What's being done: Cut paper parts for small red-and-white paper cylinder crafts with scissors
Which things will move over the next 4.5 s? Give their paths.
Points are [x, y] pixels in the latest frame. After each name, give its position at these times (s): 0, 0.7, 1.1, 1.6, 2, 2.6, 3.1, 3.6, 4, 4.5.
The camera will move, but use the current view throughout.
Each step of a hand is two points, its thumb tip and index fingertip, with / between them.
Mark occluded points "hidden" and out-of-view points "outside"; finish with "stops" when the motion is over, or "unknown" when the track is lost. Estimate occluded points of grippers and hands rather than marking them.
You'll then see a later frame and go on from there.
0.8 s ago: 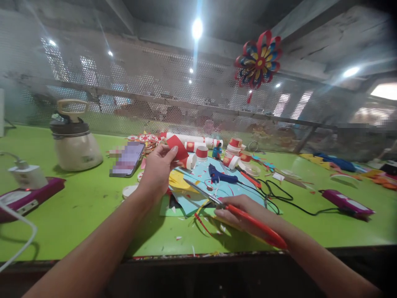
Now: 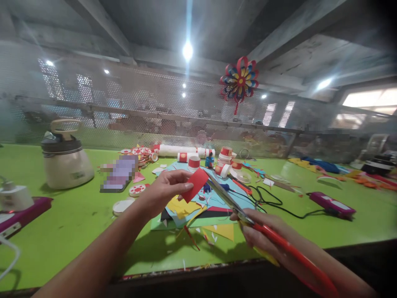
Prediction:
red and yellow handled scissors: [247, 220] [251, 232] [246, 227] [246, 228] [246, 231] [235, 215] [232, 177] [221, 178] [214, 176] [226, 206]
red paper piece: [195, 184] [201, 192] [198, 192] [199, 192] [199, 193] [198, 187] [200, 195] [200, 205] [192, 182] [188, 176]
left hand: [195, 186]/[199, 184] [199, 195]/[207, 192] [198, 194]/[207, 187] [198, 195]/[208, 187] [198, 195]/[208, 188] [200, 189]/[201, 185] [203, 195]/[207, 182] [201, 193]/[197, 197] [196, 180]/[199, 184] [191, 173]/[193, 172]
right hand: [240, 227]/[236, 232] [238, 236]/[232, 229] [243, 234]/[232, 233] [239, 233]/[230, 231] [235, 234]/[231, 237] [231, 218]/[230, 233] [212, 185]/[215, 170] [203, 191]/[206, 175] [200, 180]/[202, 175] [221, 207]/[212, 207]

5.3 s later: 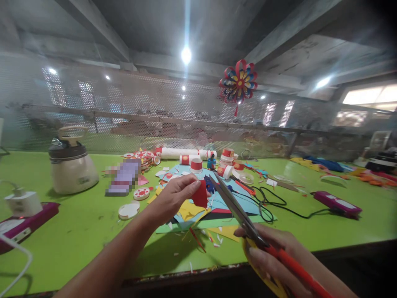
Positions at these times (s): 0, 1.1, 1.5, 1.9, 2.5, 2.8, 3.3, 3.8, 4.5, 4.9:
red and yellow handled scissors: [256, 238] [268, 267] [273, 296] outside outside outside outside outside outside outside
red paper piece: [200, 194] [206, 209] [213, 221] [220, 235] stops
left hand: [202, 183]/[204, 195] [214, 201]/[212, 209] [223, 215]/[221, 220] [231, 228]/[229, 236] [233, 229]/[229, 237] [233, 228]/[228, 237] [234, 230]/[230, 240] [231, 230]/[229, 240] [235, 231]/[228, 242] [235, 232]/[227, 243]
right hand: [246, 247]/[234, 238] [257, 278]/[252, 274] outside/[243, 282] outside outside outside outside/[243, 292] outside/[239, 285] outside/[241, 296] outside

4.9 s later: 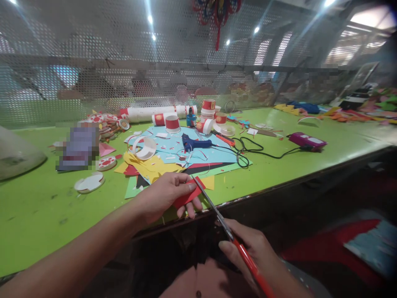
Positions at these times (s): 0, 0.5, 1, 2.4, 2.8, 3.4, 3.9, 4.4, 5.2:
red and yellow handled scissors: [231, 237] [230, 236] [236, 232] [231, 236] [230, 237] [230, 237] [242, 236] [233, 239] [233, 239]
red paper piece: [190, 191] [188, 192] [185, 180] [189, 189] [189, 189] [187, 190] [187, 178] [190, 185] [191, 184]
left hand: [204, 185]/[197, 196] [199, 185]/[197, 195] [192, 178]/[193, 182] [199, 185]/[197, 192] [198, 185]/[196, 193] [197, 186]/[194, 195] [192, 178]/[193, 186] [198, 183]/[197, 192] [196, 184]/[196, 192]
right hand: [218, 243]/[214, 241] [219, 240]/[211, 234] [228, 237]/[217, 226] [219, 248]/[217, 239] [218, 246]/[218, 245] [217, 243]/[214, 241] [231, 240]/[222, 230] [219, 251]/[214, 239] [219, 250]/[216, 242]

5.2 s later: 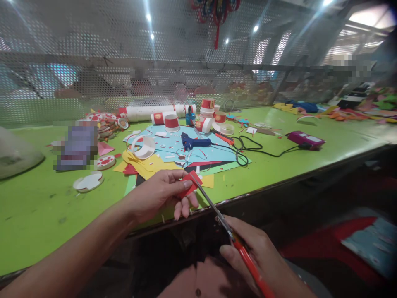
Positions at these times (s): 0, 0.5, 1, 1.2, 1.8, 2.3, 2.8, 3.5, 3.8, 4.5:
right hand: [219, 247]/[216, 239] [220, 249]/[221, 244] [219, 247]/[211, 234] [220, 246]/[208, 227] [220, 245]/[207, 228] [218, 244]/[211, 238] [217, 241]/[210, 234] [226, 247]/[212, 229] [219, 250]/[211, 235] [222, 249]/[219, 239]

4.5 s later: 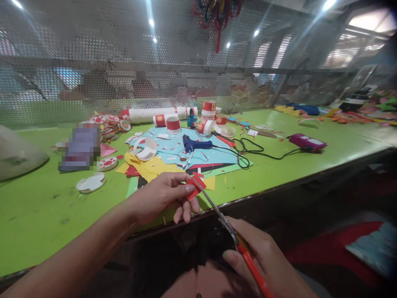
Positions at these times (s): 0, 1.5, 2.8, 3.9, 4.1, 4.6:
red and yellow handled scissors: [236, 239] [235, 241] [237, 231] [243, 226] [247, 227] [248, 230]
red paper piece: [195, 185] [192, 188] [177, 167] hidden hidden hidden
left hand: [199, 187]/[197, 196] [199, 189]/[195, 197] [182, 165]/[178, 170] [185, 151]/[185, 151] [198, 177]/[198, 178] [198, 175]/[196, 184]
right hand: [223, 251]/[221, 242] [221, 251]/[213, 238] [225, 229]/[219, 223] [233, 228]/[225, 232] [236, 226]/[228, 229] [236, 227]/[229, 230]

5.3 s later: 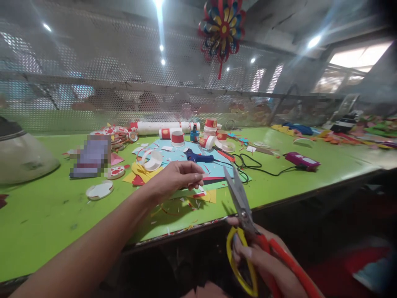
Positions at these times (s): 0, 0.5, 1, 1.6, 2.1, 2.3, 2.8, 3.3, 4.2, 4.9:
red and yellow handled scissors: [251, 230] [220, 183] [231, 179] [231, 188] [226, 177] [225, 175] [239, 207] [231, 240] [232, 240] [244, 190]
small red paper strip: [200, 186] [201, 186] [210, 186] [213, 199] [205, 176] [204, 174] [193, 160] [192, 165] [194, 166] [210, 182]
left hand: [204, 177]/[204, 177] [204, 186]/[207, 187] [206, 190]/[209, 189] [207, 203]/[215, 195] [208, 179]/[208, 184] [208, 176]/[205, 182] [197, 159]/[194, 163] [195, 161]/[190, 166] [197, 160]/[189, 166] [212, 183]/[211, 186]
right hand: [243, 244]/[231, 223] [205, 185]/[202, 172] [213, 181]/[211, 169] [215, 196]/[212, 192] [209, 180]/[210, 167] [208, 180]/[209, 165] [225, 212]/[221, 203] [221, 247]/[212, 235] [222, 239]/[216, 237] [230, 188]/[220, 195]

